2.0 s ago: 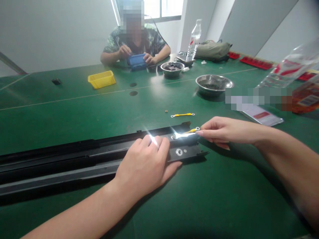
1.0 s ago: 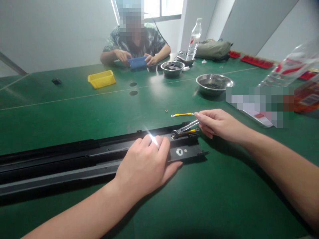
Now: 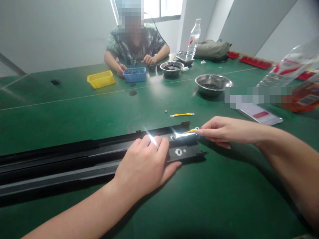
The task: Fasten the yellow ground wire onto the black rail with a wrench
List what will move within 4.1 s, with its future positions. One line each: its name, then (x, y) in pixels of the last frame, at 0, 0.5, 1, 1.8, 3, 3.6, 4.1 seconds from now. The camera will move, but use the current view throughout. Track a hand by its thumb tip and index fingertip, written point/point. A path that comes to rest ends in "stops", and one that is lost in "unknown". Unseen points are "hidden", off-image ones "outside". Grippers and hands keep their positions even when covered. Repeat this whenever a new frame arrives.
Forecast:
silver wrench: (188, 134) (191, 129) (187, 127) (189, 134) (187, 127) (188, 134) (189, 134)
right hand: (198, 136)/(216, 143) (196, 123)/(213, 133) (191, 115)/(203, 127) (197, 135)/(214, 144) (193, 113)/(206, 126) (195, 135)/(212, 142) (198, 136)/(216, 145)

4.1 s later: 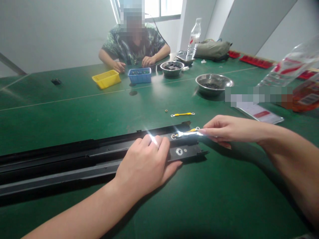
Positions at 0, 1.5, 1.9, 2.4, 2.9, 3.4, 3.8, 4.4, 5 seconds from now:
silver wrench: (190, 133) (188, 124) (188, 125) (189, 131) (192, 134) (196, 123) (190, 125) (189, 128) (192, 134)
right hand: (198, 135)/(217, 145) (194, 106)/(202, 121) (194, 108)/(202, 125) (193, 125)/(212, 132) (200, 134)/(220, 141) (201, 110)/(215, 124) (198, 110)/(210, 124) (191, 117)/(208, 126) (198, 135)/(219, 143)

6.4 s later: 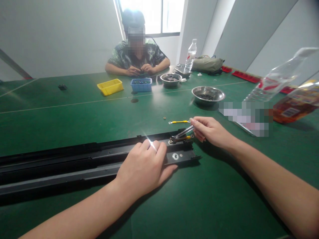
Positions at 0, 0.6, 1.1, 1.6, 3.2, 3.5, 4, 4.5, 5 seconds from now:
silver wrench: (183, 132) (183, 133) (183, 136) (185, 140) (184, 140) (184, 140) (185, 140) (190, 129) (182, 132)
left hand: (174, 166)/(162, 154) (175, 166)/(163, 153) (174, 166)/(163, 153) (174, 166)/(162, 154) (203, 232)/(215, 213) (175, 165)/(160, 150) (174, 165)/(158, 153) stops
right hand: (189, 120)/(197, 131) (188, 121)/(197, 133) (185, 129)/(199, 137) (191, 142)/(206, 147) (191, 142)/(207, 147) (191, 143)/(205, 147) (192, 142)/(208, 149) (194, 116)/(206, 129) (186, 120)/(196, 132)

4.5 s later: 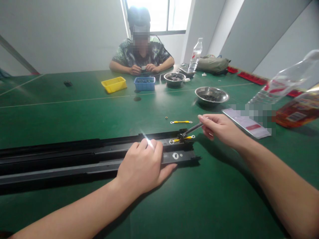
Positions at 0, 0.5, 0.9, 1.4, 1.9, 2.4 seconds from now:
silver wrench: (191, 129) (183, 133) (185, 136) (187, 140) (189, 138) (186, 131)
right hand: (197, 117)/(208, 130) (188, 121)/(197, 133) (188, 131)/(202, 138) (193, 142)/(207, 150) (192, 136)/(209, 144) (192, 118)/(202, 132)

